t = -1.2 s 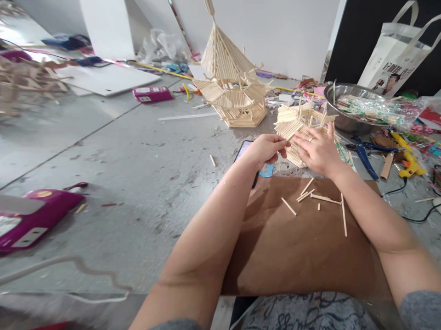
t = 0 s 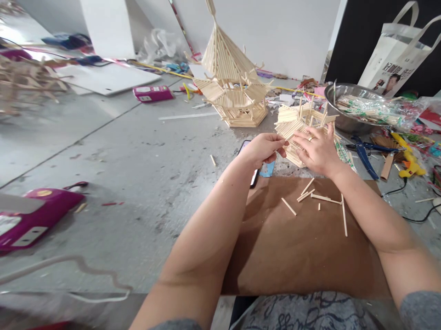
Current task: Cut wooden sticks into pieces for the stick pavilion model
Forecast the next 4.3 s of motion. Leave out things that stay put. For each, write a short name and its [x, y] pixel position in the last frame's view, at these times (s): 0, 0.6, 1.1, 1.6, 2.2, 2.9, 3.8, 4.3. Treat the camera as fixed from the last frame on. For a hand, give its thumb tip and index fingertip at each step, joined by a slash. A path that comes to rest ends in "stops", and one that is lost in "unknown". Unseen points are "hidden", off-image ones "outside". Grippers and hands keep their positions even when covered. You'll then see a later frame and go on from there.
blue cutter: [365, 156] [365, 156] [365, 156] [390, 123] [349, 133] [318, 145] [344, 148] [323, 155]
long wooden stick: hidden [296, 135] [311, 127] [318, 128] [315, 136] hidden [312, 124] [323, 131]
left hand: [286, 143]/[288, 147] [287, 144]/[286, 146] [300, 141]/[300, 145] [308, 143]/[309, 147] [308, 150]/[310, 154] [305, 159]/[308, 160] [304, 144]/[305, 146] [316, 146]/[311, 152]
right hand: [297, 149]/[291, 140] [333, 144]/[326, 131] [360, 164]/[369, 161] [389, 143]/[394, 146] [373, 157]/[363, 167] [328, 183]/[322, 173] [334, 180]/[337, 154] [327, 182]/[327, 156]

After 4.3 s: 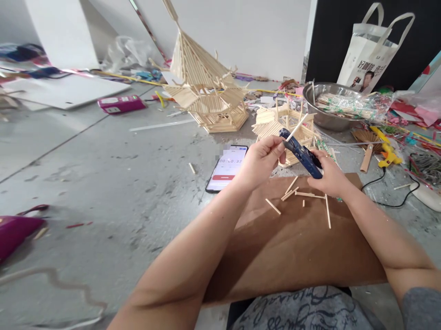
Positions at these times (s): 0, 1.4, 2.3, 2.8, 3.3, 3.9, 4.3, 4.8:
blue cutter: [301, 153] [301, 158] [354, 127] [320, 147] [311, 150] [301, 159] stops
long wooden stick: [295, 130] [292, 140] [329, 110] [295, 135] [286, 145] [289, 150] stops
left hand: [289, 145]/[287, 151] [291, 151]/[285, 158] [283, 152]/[290, 161] [299, 176]/[297, 161] [274, 146]/[280, 151] [283, 154]/[284, 160] stops
right hand: [308, 179]/[306, 154] [313, 177]/[306, 159] [345, 152]/[346, 149] [318, 167]/[319, 163] [316, 171]/[315, 168] [311, 177]/[307, 169] stops

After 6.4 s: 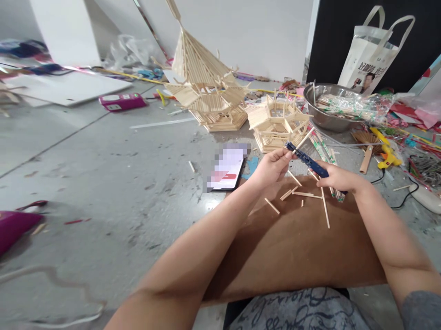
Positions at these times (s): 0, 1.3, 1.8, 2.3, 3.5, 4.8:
blue cutter: [308, 161] [340, 156] stops
long wooden stick: [292, 152] [295, 171] [282, 178] [282, 176] [292, 190] hidden
left hand: [296, 151]/[294, 159] [302, 170]/[301, 176] [300, 173]/[298, 177] [301, 179]/[300, 187] [306, 167]/[302, 170] unknown
right hand: [317, 183]/[305, 164] [307, 169]/[304, 167] [306, 172]/[309, 174] [307, 178]/[309, 182] [304, 168]/[302, 166] [294, 142]/[291, 144]

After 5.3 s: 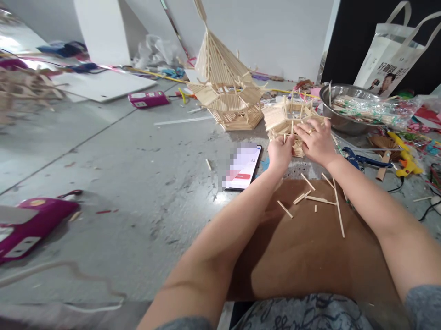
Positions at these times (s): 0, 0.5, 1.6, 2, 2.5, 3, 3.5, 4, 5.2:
long wooden stick: hidden [282, 147] [281, 151] [282, 151] [288, 168] [291, 181] stops
short wooden stick: [292, 128] [291, 132] [291, 131] [293, 131] [309, 151] [315, 162] [317, 165] [319, 168] [319, 170]
short wooden stick: [308, 182] [308, 182] [308, 182] [308, 182] [307, 177] [321, 166] [321, 165] [322, 169] [321, 170]
right hand: [303, 141]/[293, 128] [300, 139]/[288, 128] [299, 138]/[286, 127] [304, 139]/[292, 124] [309, 182]/[312, 184] [319, 166]/[320, 169] [318, 168]/[319, 171] [318, 170]/[319, 174] [314, 176]/[316, 178]

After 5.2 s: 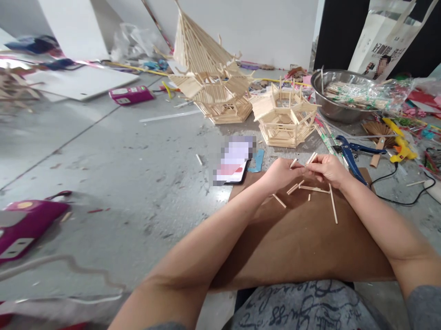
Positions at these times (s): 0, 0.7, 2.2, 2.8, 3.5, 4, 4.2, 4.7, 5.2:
long wooden stick: [284, 175] [279, 170] [284, 176] [284, 176] [278, 171] [276, 170] [278, 171] [284, 177] [284, 178]
short wooden stick: [311, 159] [300, 158] [303, 153] [304, 154] [298, 148] [295, 150] [298, 152] [306, 156] [306, 158]
short wooden stick: [313, 159] [302, 158] [305, 153] [306, 154] [300, 148] [297, 150] [300, 152] [308, 157] [308, 158]
short wooden stick: [292, 188] [292, 188] [308, 157] [307, 158] [317, 153] [315, 162] stops
short wooden stick: hidden hidden hidden hidden [321, 169] [321, 169] [319, 169] [311, 162] [310, 162]
left hand: [306, 171]/[306, 175] [297, 169]/[293, 175] [307, 164]/[305, 170] [308, 166]/[304, 171] [300, 160]/[297, 164] [296, 161]/[295, 166] [299, 163]/[297, 168] [307, 167]/[305, 173] [307, 168]/[305, 173]
right hand: [305, 166]/[309, 168] [304, 182]/[303, 185] [305, 162]/[305, 164] [303, 164]/[304, 166] [317, 157]/[317, 160] [323, 163]/[325, 165] [322, 168]/[324, 172] [309, 162]/[312, 164] [309, 161]/[311, 164]

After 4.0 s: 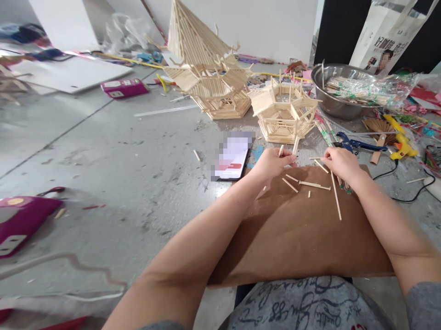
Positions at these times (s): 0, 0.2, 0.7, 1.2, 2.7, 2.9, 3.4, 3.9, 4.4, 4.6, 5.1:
long wooden stick: [275, 167] [277, 168] [284, 174] [283, 174] [275, 166] [276, 167] [284, 174] [283, 172] [284, 174] [276, 166] [273, 165]
short wooden stick: [295, 146] [298, 148] [306, 153] [306, 154] [295, 146] [296, 147] [306, 153] [305, 153] [308, 155] [298, 146] [294, 145]
short wooden stick: [297, 146] [300, 148] [308, 153] [308, 154] [297, 146] [298, 148] [308, 153] [307, 153] [310, 155] [300, 146] [296, 145]
short wooden stick: [290, 185] [290, 185] [290, 185] [290, 185] [290, 185] [290, 185] [290, 185] [290, 185] [290, 185] [290, 185] [310, 176]
medium wooden stick: [315, 185] [315, 185] [315, 185] [315, 185] [315, 185] [312, 184] [316, 184] [316, 184] [316, 184] [315, 181] [313, 174]
short wooden stick: [321, 166] [319, 166] [311, 158] [310, 158] [314, 161] stops
short wooden stick: hidden hidden hidden hidden [306, 183] [309, 180] [310, 156] [312, 155] [310, 156] [310, 160] [310, 160]
left hand: [296, 158]/[294, 162] [298, 160]/[296, 165] [307, 164]/[305, 169] [307, 165]/[305, 170] [293, 158]/[292, 166] [296, 160]/[294, 167] [307, 164]/[307, 168] [306, 165]/[304, 169] [309, 167]/[304, 171] [299, 158]/[296, 163] [295, 157]/[293, 162]
right hand: [323, 160]/[325, 162] [322, 165]/[324, 169] [309, 159]/[312, 161] [309, 157]/[311, 160] [315, 183]/[314, 185] [316, 182]/[316, 184] [307, 159]/[310, 161] [312, 158]/[313, 159] [306, 157]/[306, 162] [295, 181]/[297, 176] [317, 174]/[314, 177]

